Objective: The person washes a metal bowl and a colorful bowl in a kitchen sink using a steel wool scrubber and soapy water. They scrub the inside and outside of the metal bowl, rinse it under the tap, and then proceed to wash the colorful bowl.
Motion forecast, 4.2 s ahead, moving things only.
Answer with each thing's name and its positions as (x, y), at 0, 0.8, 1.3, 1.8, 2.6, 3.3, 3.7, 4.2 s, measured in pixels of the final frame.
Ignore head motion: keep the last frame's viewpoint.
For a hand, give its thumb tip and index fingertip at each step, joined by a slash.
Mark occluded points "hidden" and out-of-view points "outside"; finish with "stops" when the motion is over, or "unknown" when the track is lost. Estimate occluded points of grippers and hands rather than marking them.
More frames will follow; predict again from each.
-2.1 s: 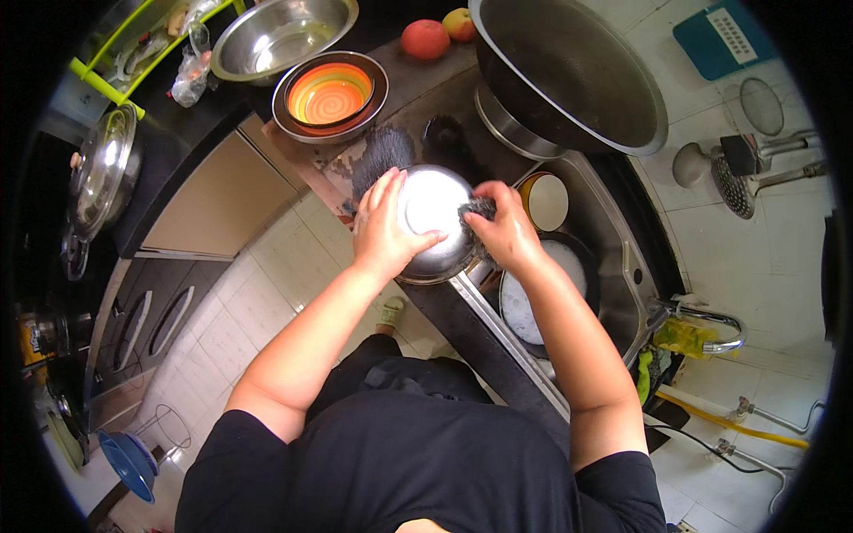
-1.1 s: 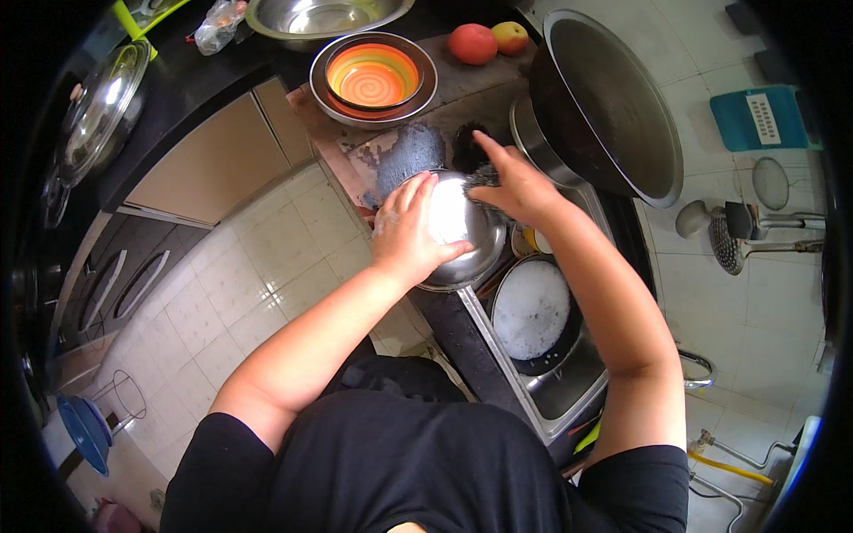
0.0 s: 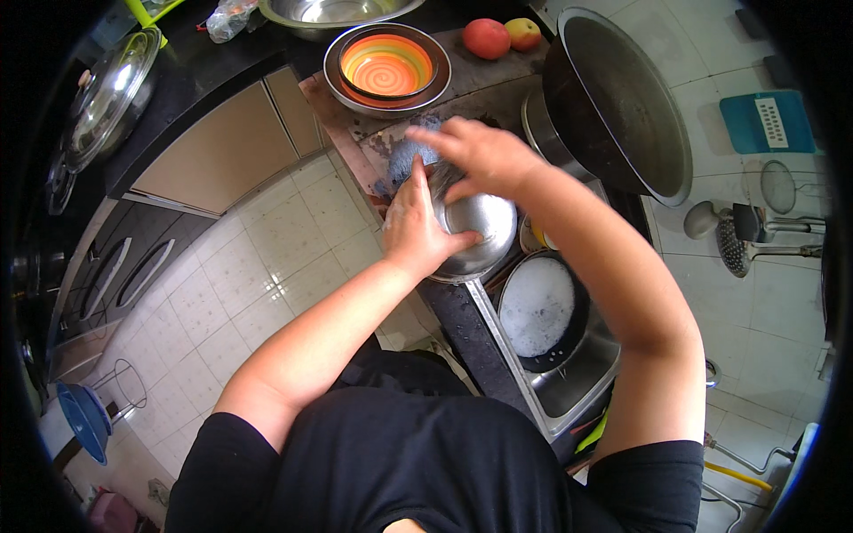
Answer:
stainless steel bowl: (462, 225) (463, 224) (459, 221) (462, 221) (462, 220) (461, 172) (451, 216) (452, 227)
steel wool scrubber: (446, 176) (464, 163) (505, 193) (492, 165) (530, 197) (512, 206) (502, 226) (485, 219)
left hand: (473, 236)/(414, 154) (472, 237)/(414, 158) (468, 235)/(419, 162) (469, 234)/(422, 163) (461, 223)/(424, 167) (464, 144)/(454, 111) (440, 207)/(413, 167) (460, 221)/(447, 170)
right hand: (460, 197)/(410, 136) (464, 187)/(428, 122) (493, 208)/(504, 144) (482, 187)/(474, 121) (523, 188)/(537, 175) (521, 190)/(536, 186) (518, 196)/(512, 188) (480, 217)/(501, 186)

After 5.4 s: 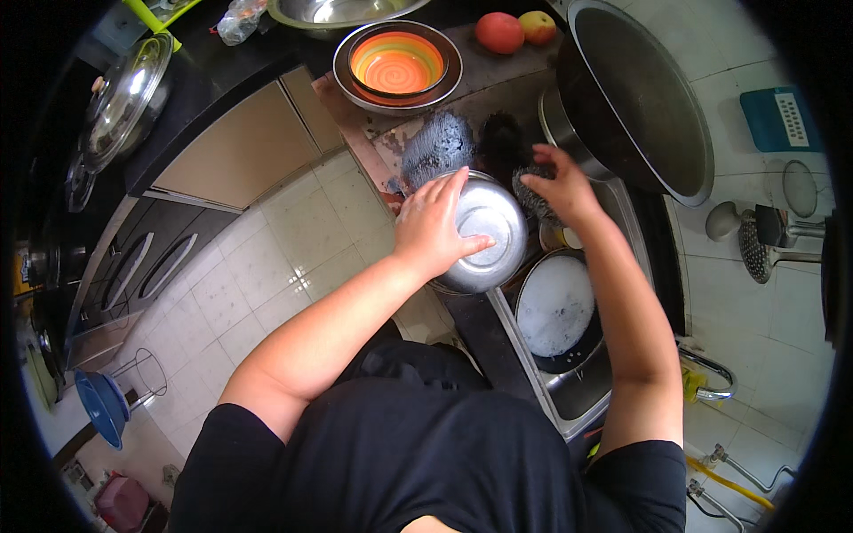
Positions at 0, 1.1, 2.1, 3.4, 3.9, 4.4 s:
stainless steel bowl: (472, 232) (472, 234) (479, 217) stops
steel wool scrubber: (532, 189) (483, 182) (526, 196) (518, 208) (516, 178) (532, 200)
left hand: (484, 240)/(461, 168) (485, 230)/(453, 151) (491, 191)/(471, 151) (485, 176)/(473, 149) (466, 159)/(471, 151) (465, 159)/(470, 150)
right hand: (520, 182)/(529, 148) (483, 191)/(468, 145) (516, 206)/(530, 146) (519, 223)/(510, 152) (505, 191)/(514, 129) (514, 208)/(541, 148)

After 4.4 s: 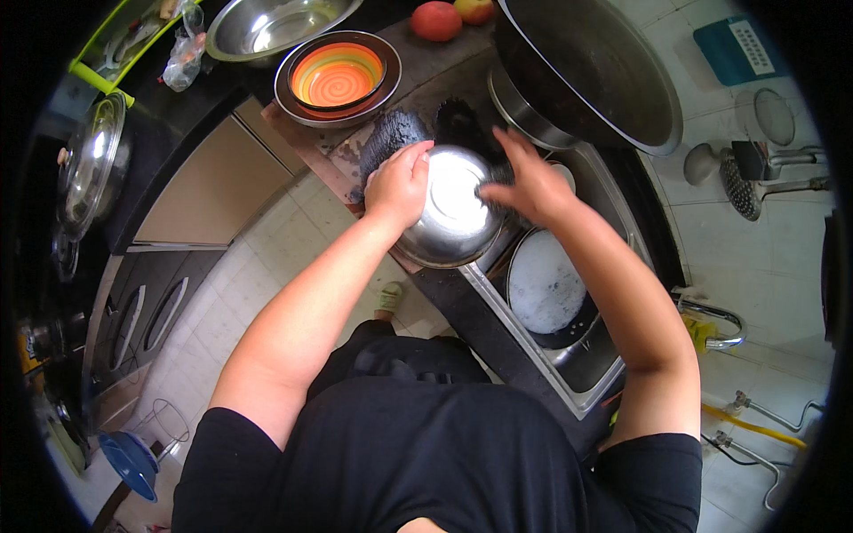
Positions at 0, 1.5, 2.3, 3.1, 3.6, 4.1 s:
stainless steel bowl: (446, 207) (446, 206) (442, 214) (488, 225) (588, 299) (612, 339)
steel wool scrubber: (498, 183) (481, 162) (438, 162) (537, 270) (621, 338) hidden
left hand: (424, 156)/(429, 145) (426, 156)/(428, 146) (422, 155)/(425, 144) (450, 191)/(455, 171) (604, 238)/(589, 249) (660, 296)/(625, 293)
right hand: (483, 195)/(499, 130) (472, 163)/(482, 112) (437, 184)/(452, 127) (545, 236)/(535, 235) (629, 314)/(627, 307) (640, 317)/(636, 310)

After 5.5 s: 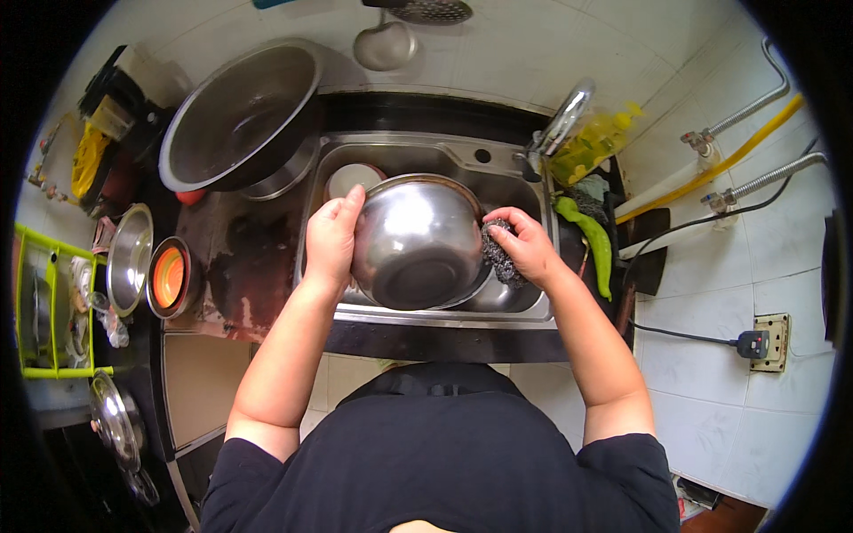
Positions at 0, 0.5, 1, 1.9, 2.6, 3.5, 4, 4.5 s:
stainless steel bowl: (418, 243) (535, 230) (595, 174) (590, 173) (564, 228) (479, 271) (460, 257) (450, 265)
steel wool scrubber: (501, 251) (638, 149) (634, 155) (624, 149) (595, 195) (506, 228) (486, 209) (500, 240)
left hand: (352, 189)/(364, 217) (494, 189)/(493, 206) (578, 133)/(573, 146) (583, 127)/(574, 136) (555, 188)/(544, 196) (455, 231)/(450, 240) (434, 222)/(431, 232) (428, 230)/(423, 237)
right hand: (491, 229)/(489, 222) (630, 149)/(642, 135) (628, 126)/(615, 105) (621, 115)/(611, 117) (596, 191)/(599, 173) (492, 195)/(495, 186) (476, 213)/(485, 194) (492, 233)/(493, 221)

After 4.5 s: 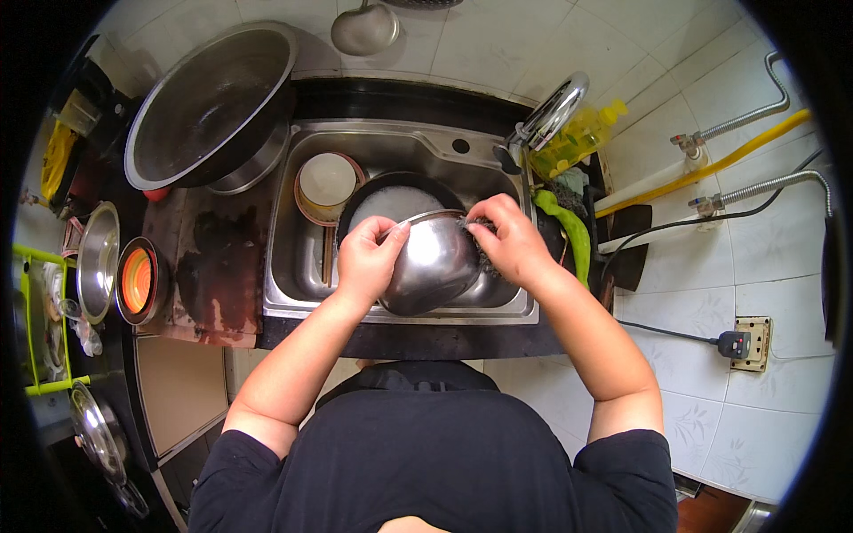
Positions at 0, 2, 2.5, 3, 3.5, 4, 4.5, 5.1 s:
stainless steel bowl: (429, 263) (402, 268) (395, 275) (394, 275) (380, 268) (384, 277) (382, 272) (374, 279)
steel wool scrubber: (481, 237) (412, 238) (430, 237) (422, 222) (442, 229) (418, 238) (434, 228) (427, 219)
left hand: (406, 226)/(400, 233) (359, 214)/(369, 236) (337, 208)/(352, 239) (341, 216)/(348, 250) (323, 208)/(329, 247) (364, 216)/(353, 244) (326, 204)/(323, 245) (341, 204)/(350, 236)
right hand: (473, 229)/(475, 217) (402, 227)/(407, 214) (432, 251)/(430, 219) (412, 228)/(414, 215) (427, 218)/(423, 210) (412, 239)/(409, 230) (427, 221)/(418, 210) (374, 239)/(367, 222)

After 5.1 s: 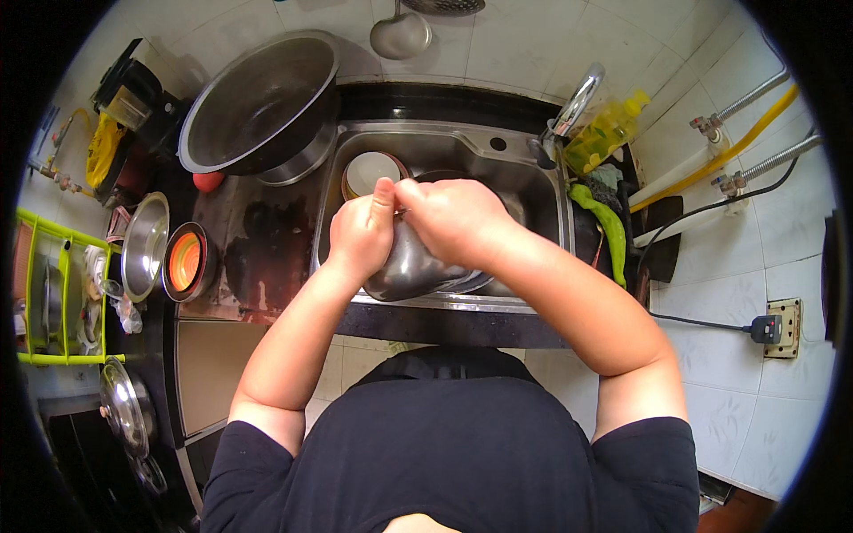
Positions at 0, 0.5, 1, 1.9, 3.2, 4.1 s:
stainless steel bowl: (416, 253) (428, 242) (432, 240) (429, 240) (427, 236) (423, 246)
steel wool scrubber: (466, 199) (460, 191) (484, 190) (478, 192) (465, 193) (419, 202)
right hand: (417, 217)/(411, 201) (450, 200)/(445, 176) (460, 194)/(454, 170) (459, 190)/(444, 164) (464, 189)/(458, 178) (433, 197)/(431, 192)

